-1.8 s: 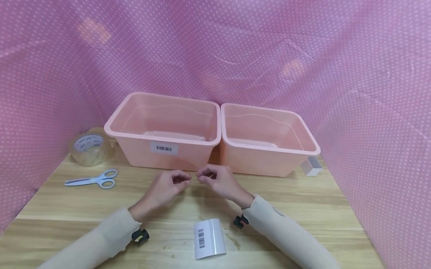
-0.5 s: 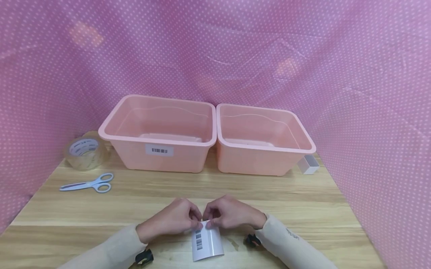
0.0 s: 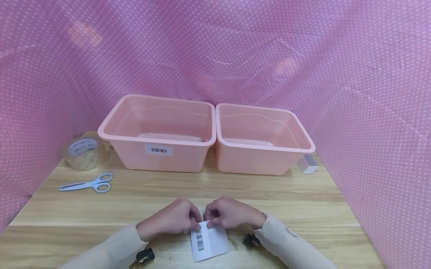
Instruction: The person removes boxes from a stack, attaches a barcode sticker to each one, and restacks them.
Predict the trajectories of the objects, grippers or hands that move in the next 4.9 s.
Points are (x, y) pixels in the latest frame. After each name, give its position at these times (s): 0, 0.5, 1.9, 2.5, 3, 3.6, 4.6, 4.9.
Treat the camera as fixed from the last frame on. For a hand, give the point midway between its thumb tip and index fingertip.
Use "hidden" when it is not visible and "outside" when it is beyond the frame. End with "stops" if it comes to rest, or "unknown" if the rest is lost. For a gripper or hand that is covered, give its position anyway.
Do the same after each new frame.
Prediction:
white barcode sticker: (200, 241) (198, 219) (205, 183) (205, 182) (207, 183) (211, 186) (206, 182) (207, 184)
glossy sticker backing sheet: (209, 241) (206, 219) (210, 182) (209, 181) (209, 182) (208, 185) (204, 178) (203, 179)
left hand: (198, 226) (197, 206) (205, 171) (205, 170) (206, 170) (203, 172) (200, 169) (200, 170)
right hand: (205, 224) (205, 207) (210, 165) (207, 169) (208, 170) (207, 172) stops

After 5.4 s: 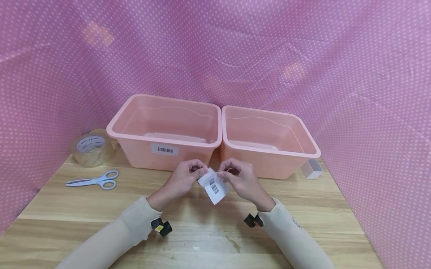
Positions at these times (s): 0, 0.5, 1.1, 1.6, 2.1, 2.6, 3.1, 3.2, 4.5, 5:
white barcode sticker: (214, 187) (214, 186) (216, 180) (221, 175) (227, 166) (227, 161) (222, 156) (220, 157) (219, 159) (235, 164)
glossy sticker backing sheet: (208, 182) (208, 184) (208, 188) (206, 188) (214, 209) (205, 217) (200, 229) stops
left hand: (204, 171) (205, 171) (204, 170) (204, 172) (208, 191) (194, 204) (211, 176) (206, 166) (203, 160) (221, 161)
right hand: (216, 173) (218, 171) (222, 167) (228, 163) (235, 155) (236, 154) (232, 156) (230, 157) (230, 161) (245, 168)

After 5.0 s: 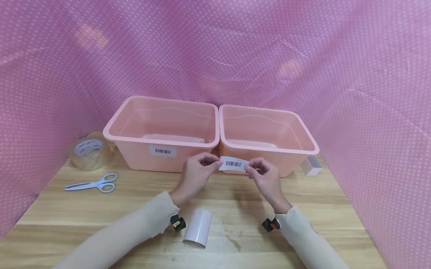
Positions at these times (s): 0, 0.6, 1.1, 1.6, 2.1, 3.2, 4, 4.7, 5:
white barcode sticker: (233, 164) (254, 164) (262, 166) (267, 160) (267, 160) (265, 158) stops
left hand: (218, 161) (236, 163) (246, 162) (254, 163) (254, 160) (253, 160) (251, 161) (259, 159) (257, 159)
right hand: (243, 166) (263, 168) (271, 167) (275, 163) (277, 162) (269, 159) stops

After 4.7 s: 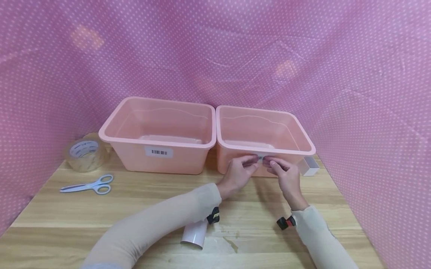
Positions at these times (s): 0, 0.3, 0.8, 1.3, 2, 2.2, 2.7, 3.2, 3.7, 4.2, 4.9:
left hand: (256, 160) (254, 160) (252, 159) (248, 159) (219, 143) (199, 134) (156, 119) (122, 111) (93, 107) (88, 115) (96, 125)
right hand: (266, 158) (266, 158) (268, 158) (265, 158) (267, 149) (267, 148) (276, 141) (292, 136) (307, 134) (313, 136) (305, 143)

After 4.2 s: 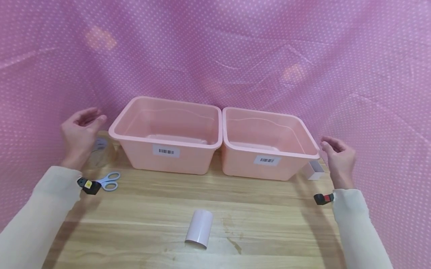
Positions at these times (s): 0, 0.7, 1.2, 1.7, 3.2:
left hand: (100, 113) (107, 123) (115, 126) (116, 128) (119, 129)
right hand: (319, 140) (312, 146) (305, 143) (302, 139) (310, 141)

